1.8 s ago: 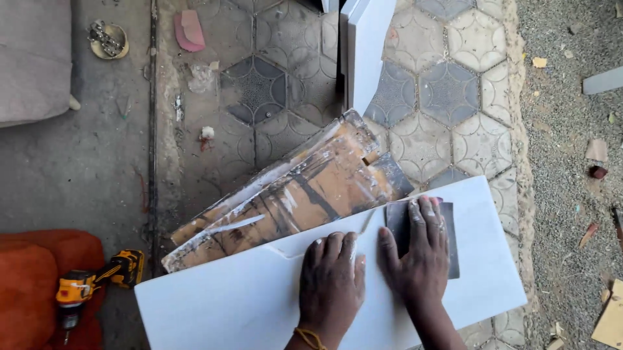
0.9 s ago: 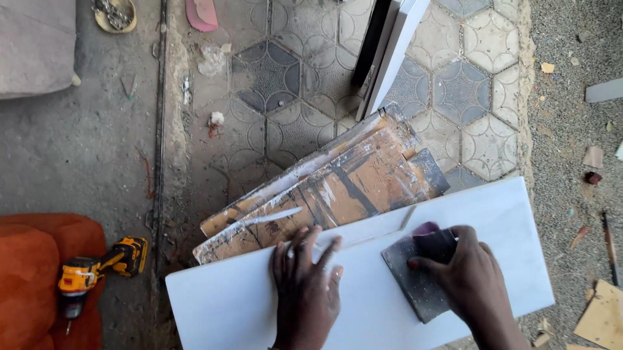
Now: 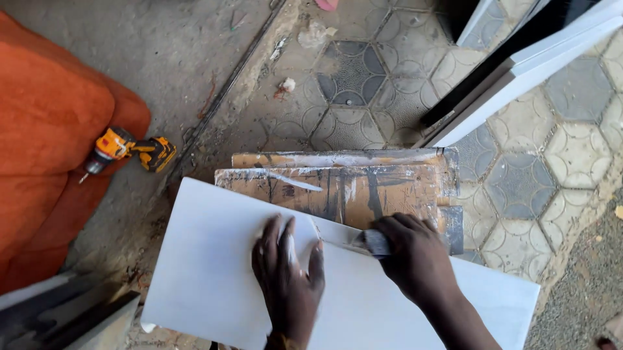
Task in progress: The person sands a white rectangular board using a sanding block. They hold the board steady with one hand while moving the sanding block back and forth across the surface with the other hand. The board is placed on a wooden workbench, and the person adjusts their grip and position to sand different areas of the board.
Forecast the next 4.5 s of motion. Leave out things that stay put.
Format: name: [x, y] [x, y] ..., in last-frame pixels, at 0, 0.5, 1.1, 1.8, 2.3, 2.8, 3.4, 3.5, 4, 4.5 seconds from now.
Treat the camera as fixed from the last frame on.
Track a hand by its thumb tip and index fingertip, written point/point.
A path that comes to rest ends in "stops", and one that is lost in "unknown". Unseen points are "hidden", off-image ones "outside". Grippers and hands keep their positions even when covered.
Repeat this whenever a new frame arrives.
dark gray sandpaper sheet: [378, 243] [345, 239] [338, 254] [350, 243] [336, 236] [341, 241] [333, 242] [339, 246] [329, 227] [343, 235]
white rectangular board with handle recess: [336, 301] [331, 293] [322, 290] [326, 289] [328, 291] [328, 291] [324, 288] [324, 289] [327, 289] [330, 289]
left hand: [317, 243]/[292, 219] [303, 238]/[291, 213] stops
right hand: [378, 248]/[370, 230] [336, 242]/[344, 232] [346, 261]/[324, 240] [356, 249]/[343, 247] [326, 238]/[344, 248] [335, 245]/[337, 240] [344, 251]/[328, 244] [348, 253]/[326, 240] [317, 224]/[330, 231] [335, 241]/[352, 236]

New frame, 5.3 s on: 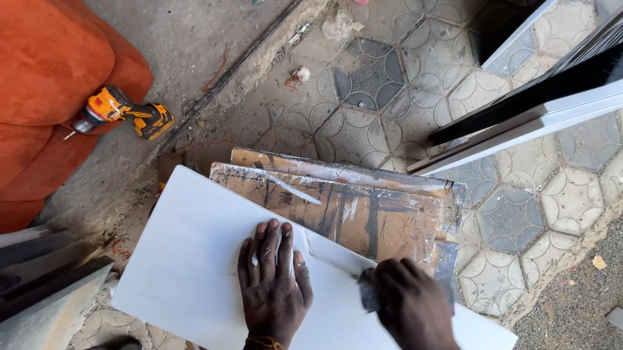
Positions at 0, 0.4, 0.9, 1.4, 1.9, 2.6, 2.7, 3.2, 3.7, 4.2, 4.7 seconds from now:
dark gray sandpaper sheet: [376, 290] [349, 283] [344, 275] [321, 248] [368, 329] [405, 345] [403, 341] [262, 311] [282, 336] [287, 337] [289, 332]
left hand: [296, 255]/[287, 226] [297, 255]/[287, 225] [297, 252]/[285, 224] [296, 256]/[287, 226] [307, 269]/[318, 235] [374, 326]/[387, 288] [354, 309]/[369, 272] [244, 248]/[212, 196] [256, 274]/[234, 203] [292, 261]/[303, 247] [268, 231]/[272, 207]
right hand: [382, 297]/[374, 281] [359, 288]/[336, 268] [352, 280]/[340, 271] [321, 252]/[321, 256] [340, 331]/[343, 310] [369, 323]/[409, 318] [362, 326]/[409, 317] [213, 320]/[255, 280] [246, 314]/[297, 306] [250, 311]/[300, 306] [253, 302]/[307, 300]

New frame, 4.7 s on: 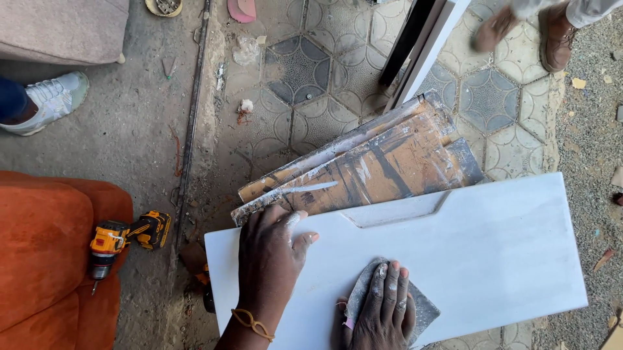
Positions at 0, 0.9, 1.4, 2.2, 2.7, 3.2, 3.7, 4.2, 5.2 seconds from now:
dark gray sandpaper sheet: [391, 301] [338, 252] [306, 286] [401, 326] [403, 325] [405, 332] [406, 293] stops
white rectangular board with handle recess: [394, 272] [391, 278] [398, 283] [396, 287] [407, 287] [409, 286] [405, 297] [401, 295] [404, 290]
left hand: [314, 236]/[303, 216] [221, 279]/[215, 269] [214, 305]/[230, 301] [350, 326]/[341, 290] [354, 332]/[329, 296] [352, 330]/[343, 290] [300, 286]/[235, 270] [335, 296]/[303, 253] [331, 288]/[301, 251]
right hand: [345, 300]/[385, 267] [305, 241]/[338, 209] [275, 291]/[297, 254] [357, 321]/[400, 288] [357, 320]/[401, 288] [360, 324]/[402, 292] [358, 271]/[402, 239] [360, 269]/[402, 238] [360, 264]/[403, 235]

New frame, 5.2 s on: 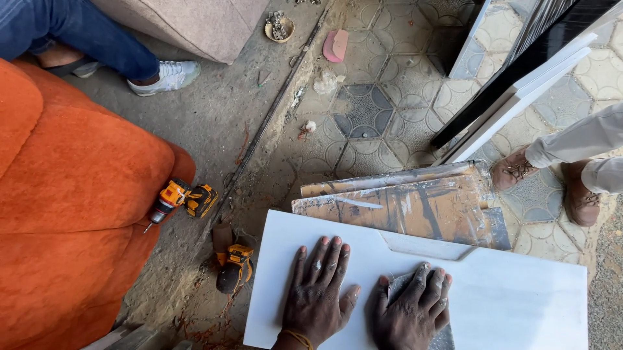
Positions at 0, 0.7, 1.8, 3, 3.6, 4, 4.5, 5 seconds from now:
left hand: [358, 286]/[345, 246] [333, 268]/[317, 237] [352, 276]/[319, 238] [349, 277]/[321, 239] [338, 271]/[323, 239] [347, 276]/[325, 239] stops

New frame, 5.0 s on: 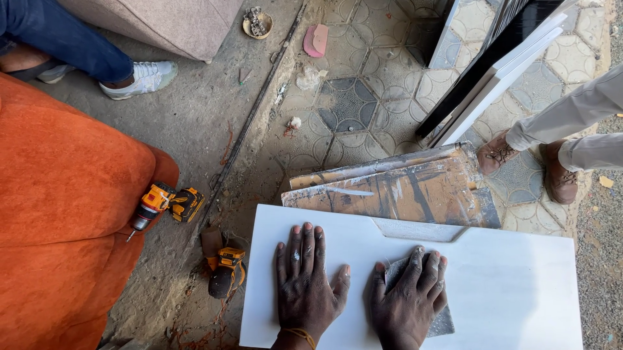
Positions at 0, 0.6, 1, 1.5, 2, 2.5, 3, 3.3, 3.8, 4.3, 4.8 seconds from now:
dark gray sandpaper sheet: [417, 296] [418, 294] [417, 295] [419, 295] [421, 293] [425, 295] [424, 291] [450, 308] [506, 336] [567, 281] [508, 285]
white rectangular board with handle recess: [413, 291] [413, 289] [413, 289] [411, 289] [393, 293] [399, 290] [401, 287] [408, 289] [427, 290] [432, 289] [447, 283]
left hand: [346, 267]/[318, 228] [346, 265]/[318, 228] [340, 263]/[319, 228] [342, 263]/[324, 229] [371, 291]/[362, 251] [383, 285]/[373, 250] [380, 282]/[373, 248] [402, 287]/[379, 253] [479, 265]/[473, 234] [467, 267]/[481, 239] [485, 256]/[465, 224]
right hand: [380, 267]/[422, 249] [381, 266]/[423, 249] [380, 266]/[422, 249] [383, 268]/[424, 249] [385, 265]/[425, 248] [386, 265]/[427, 247] [383, 264]/[428, 246] [404, 290]/[439, 257] [457, 326]/[486, 289] [519, 256]/[555, 236] [464, 288]/[481, 246]

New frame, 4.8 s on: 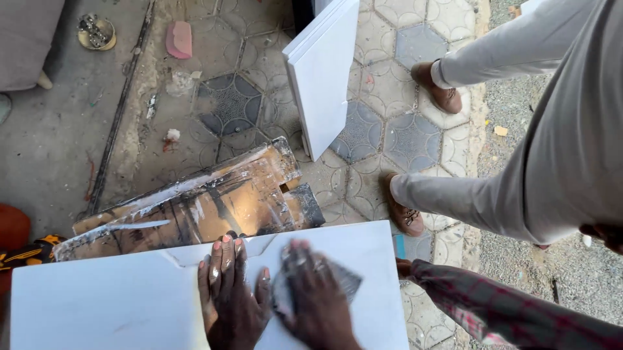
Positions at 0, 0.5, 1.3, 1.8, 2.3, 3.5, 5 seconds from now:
dark gray sandpaper sheet: [317, 287] [352, 277] [260, 307] [217, 292] [240, 233] [266, 236] [255, 266]
white rectangular board with handle recess: [209, 316] [207, 319] [191, 314] [182, 306] [196, 307] [210, 297] [206, 307]
left hand: [264, 270]/[237, 241] [230, 283]/[221, 259] [238, 277]/[255, 258] [223, 274]/[237, 273] [272, 274]/[235, 206] [275, 229]/[271, 225] [266, 242]/[258, 249]
right hand: [277, 301]/[285, 252] [312, 260]/[362, 234] [246, 317]/[271, 294] [247, 268]/[252, 277] [283, 265]/[291, 258] [279, 263]/[298, 258] [275, 263]/[297, 260]

